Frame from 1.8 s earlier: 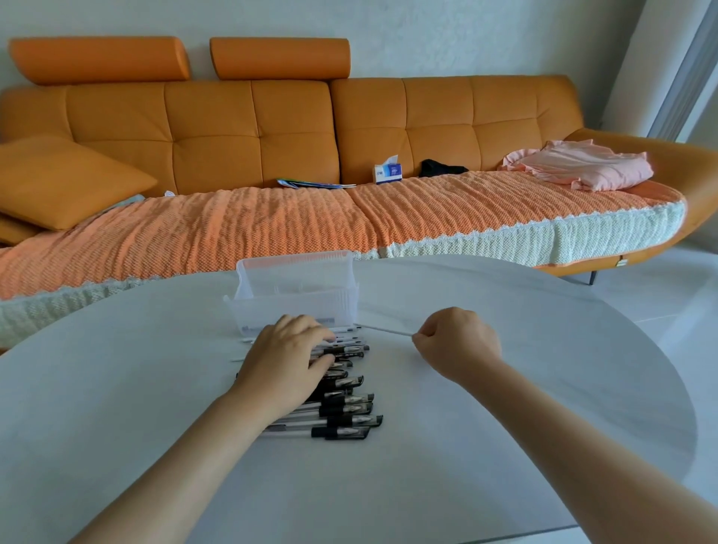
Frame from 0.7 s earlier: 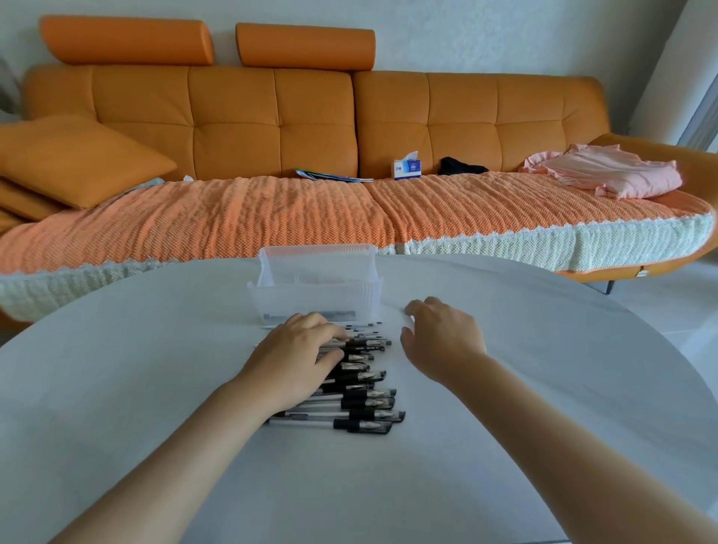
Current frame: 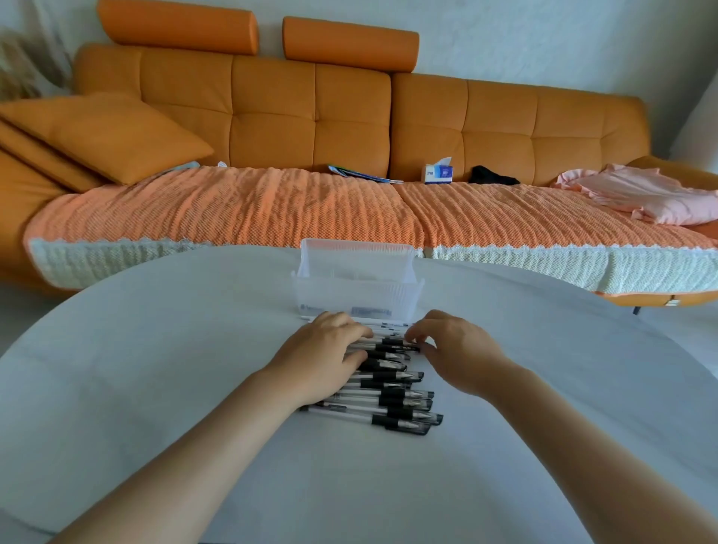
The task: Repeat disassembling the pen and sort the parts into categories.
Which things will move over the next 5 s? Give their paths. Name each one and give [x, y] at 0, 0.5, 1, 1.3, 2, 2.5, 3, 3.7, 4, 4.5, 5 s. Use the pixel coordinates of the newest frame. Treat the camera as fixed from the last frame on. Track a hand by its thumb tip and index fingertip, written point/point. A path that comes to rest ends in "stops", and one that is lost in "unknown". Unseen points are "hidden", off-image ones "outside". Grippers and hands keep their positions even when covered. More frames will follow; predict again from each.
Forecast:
clear gel pen with black grip: [368, 343] [369, 326] [374, 339] [376, 341] [360, 329] [378, 343] [381, 343] [385, 345] [388, 345] [330, 315] [354, 325]
clear pen cap with black clip: [406, 345] [405, 327] [410, 342] [417, 339] [432, 333] [442, 378] stops
thin white pen refill: hidden hidden hidden hidden hidden hidden hidden hidden [415, 348] [405, 323] [405, 334]
small silver pen tip cone: hidden hidden hidden hidden [396, 333] [416, 348] [417, 349] hidden hidden hidden hidden
left hand: [369, 346]/[375, 327] [366, 326]/[374, 319] [380, 339]/[383, 335] [390, 344]/[385, 337] [371, 330]/[375, 322] [389, 340]/[392, 336] [400, 350]/[398, 342] [402, 348]/[396, 345] [403, 342]/[391, 345] [351, 317]/[344, 318] [375, 326]/[377, 323]
right hand: [421, 337]/[403, 334] [411, 325]/[398, 316] [393, 341]/[392, 337] [396, 343]/[407, 357] [438, 331]/[416, 330] [432, 354]/[421, 333] [419, 347]/[413, 349] [408, 352]/[410, 342] [414, 351]/[421, 347] [454, 328]/[454, 333] [444, 329]/[440, 332]

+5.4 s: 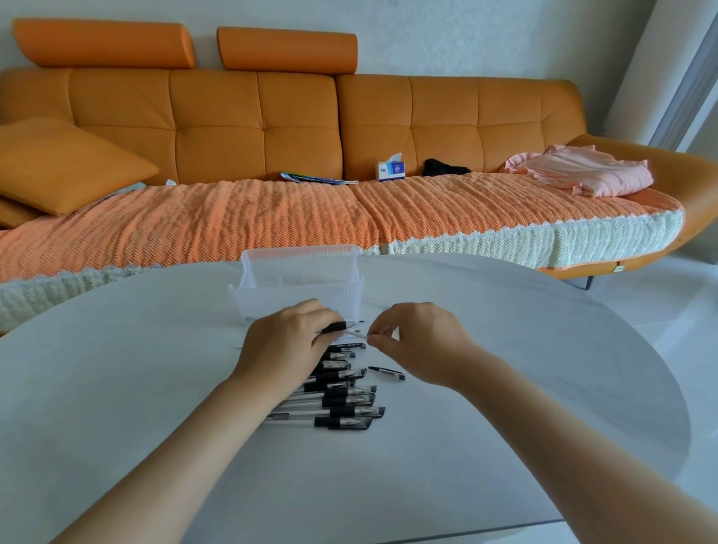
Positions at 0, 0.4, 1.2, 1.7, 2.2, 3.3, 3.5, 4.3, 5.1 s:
clear gel pen with black grip: [326, 329] [354, 342] [350, 340] [307, 323] [302, 325] [297, 319] [286, 319] [284, 330] [313, 341]
thin white pen refill: [355, 333] [420, 311] [408, 332] stops
left hand: [341, 333]/[343, 327] [367, 340]/[375, 325] [365, 338]/[367, 326] [312, 321]/[318, 317] [305, 322]/[310, 314] [314, 321]/[316, 310] [297, 316]/[305, 306] [305, 327]/[314, 314] [336, 341]/[338, 332]
right hand: [370, 331]/[369, 336] [445, 324]/[441, 332] [421, 334]/[415, 332] [369, 318]/[361, 311] [368, 315]/[367, 322] [378, 313]/[365, 324] [388, 309]/[374, 323] [380, 315]/[369, 317] [346, 343]/[347, 335]

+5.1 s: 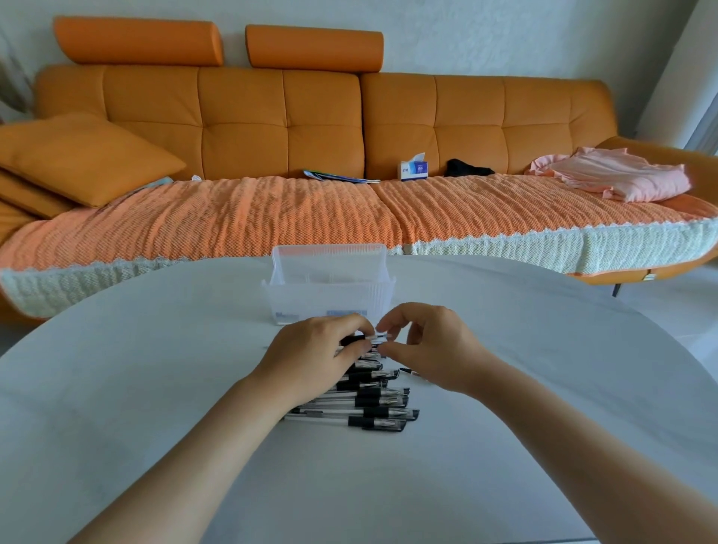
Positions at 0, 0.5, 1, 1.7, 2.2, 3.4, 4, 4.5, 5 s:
clear gel pen with black grip: [348, 340] [352, 340] [372, 341] [381, 339] [383, 343] [359, 337] stops
thin white pen refill: [378, 335] [378, 337] [391, 337] [407, 336] [409, 341] hidden hidden hidden hidden
small silver pen tip cone: hidden hidden hidden [455, 339] [451, 332] [400, 332] [389, 337] [389, 342] [384, 343]
left hand: [371, 341]/[373, 332] [375, 340]/[375, 336] [391, 331]/[395, 339] [399, 335]/[398, 336] [402, 342]/[403, 342] [380, 335]/[381, 334] [379, 344]/[378, 341] stops
right hand: [381, 344]/[384, 336] [390, 336]/[391, 341] [406, 333]/[409, 352] [475, 330]/[470, 336] [463, 334]/[454, 331] [397, 339]/[388, 309] [388, 340]/[384, 327] [384, 342]/[389, 347] [386, 338]/[389, 350]

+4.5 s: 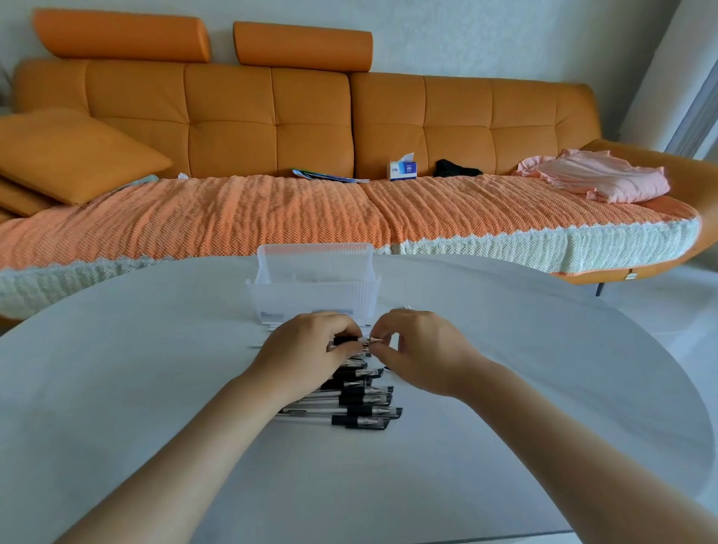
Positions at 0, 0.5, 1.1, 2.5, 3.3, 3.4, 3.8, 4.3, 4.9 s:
right hand: [368, 341]/[373, 345] [370, 337]/[373, 348] [374, 338]/[367, 331] [376, 330]/[377, 340] [371, 341]/[373, 339] [369, 338]/[375, 342] [373, 332]/[383, 360] [374, 338]/[384, 363] [381, 331]/[384, 347]

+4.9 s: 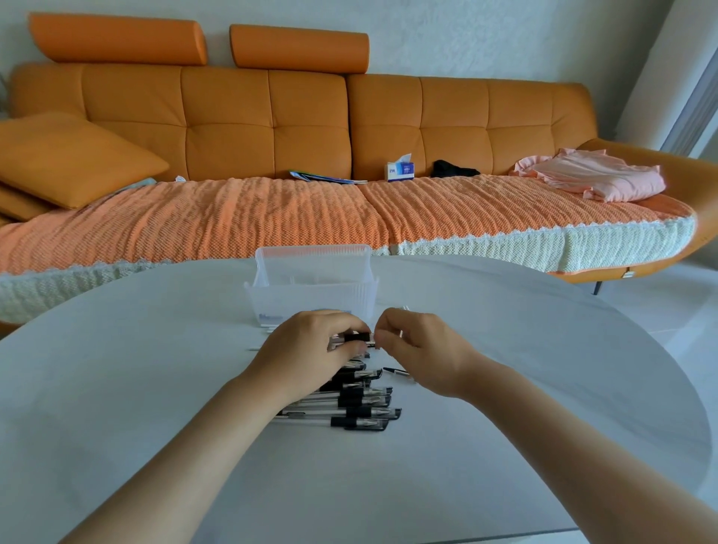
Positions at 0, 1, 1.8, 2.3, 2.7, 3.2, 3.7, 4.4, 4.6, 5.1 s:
thin white pen refill: [410, 326] [410, 326] [410, 326] [410, 326] [410, 326] [410, 326] [410, 326] [410, 326] [410, 326] [434, 352]
clear gel pen with black grip: [346, 338] [350, 342] [351, 343] [334, 343] [312, 318] [316, 283] [311, 313] stops
clear pen cap with black clip: [397, 372] [403, 351] [390, 338] hidden hidden hidden [321, 313] hidden hidden hidden
thin white pen refill: [414, 325] [414, 325] [414, 325] [414, 325] [414, 325] [414, 325] [414, 325] [414, 325] [414, 325] [437, 350]
left hand: [367, 342]/[372, 334] [362, 344]/[366, 340] [359, 343]/[365, 341] [344, 345]/[349, 339] [317, 318]/[316, 315] [285, 314]/[287, 270] [294, 307]/[292, 267] [403, 333]/[421, 331] [423, 337]/[440, 337] [432, 337]/[438, 343]
right hand: [379, 333]/[382, 349] [403, 349]/[401, 351] [376, 339]/[372, 328] [359, 338]/[361, 361] [331, 315]/[315, 310] [340, 268]/[331, 271] [313, 271]/[318, 281] [438, 330]/[432, 326] [439, 337]/[436, 339] [457, 361]/[457, 362]

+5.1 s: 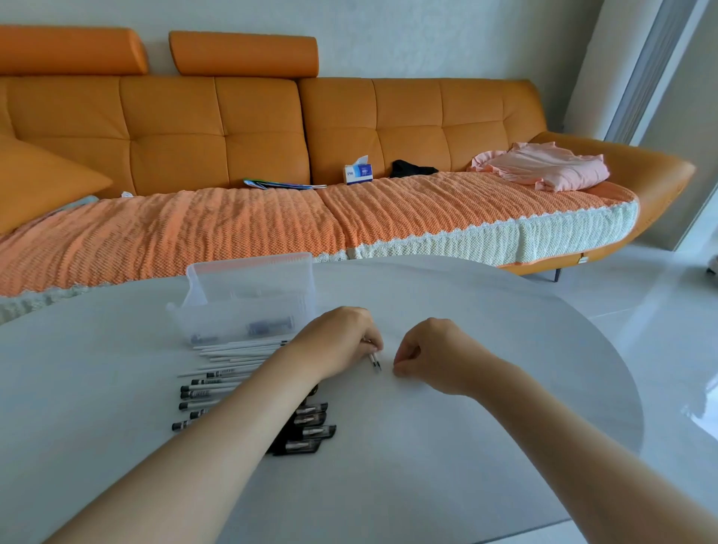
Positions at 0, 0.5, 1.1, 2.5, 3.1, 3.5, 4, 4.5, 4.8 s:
thin white pen refill: [372, 360] [374, 358] [386, 350] [386, 350] [342, 330] [335, 322] stops
thin white pen refill: [376, 358] [378, 357] [387, 337] [384, 336] [346, 328] [339, 321] stops
capped gel pen with black grip: hidden hidden hidden hidden hidden [261, 387] [255, 397] [256, 369] [254, 368]
left hand: [374, 344]/[381, 350] [375, 343]/[378, 351] [387, 336]/[391, 339] [389, 340]/[396, 338] [286, 352]/[296, 333] [266, 374]/[275, 350] [256, 403]/[260, 382] [251, 367]/[258, 367] [259, 368]/[255, 364]
right hand: [398, 367]/[398, 368] [391, 362]/[399, 372] [407, 339]/[405, 349] [397, 335]/[396, 339] [363, 336]/[360, 336] [340, 325]/[346, 322] [290, 391]/[299, 389] [275, 366]/[267, 356] [265, 366]/[278, 374]

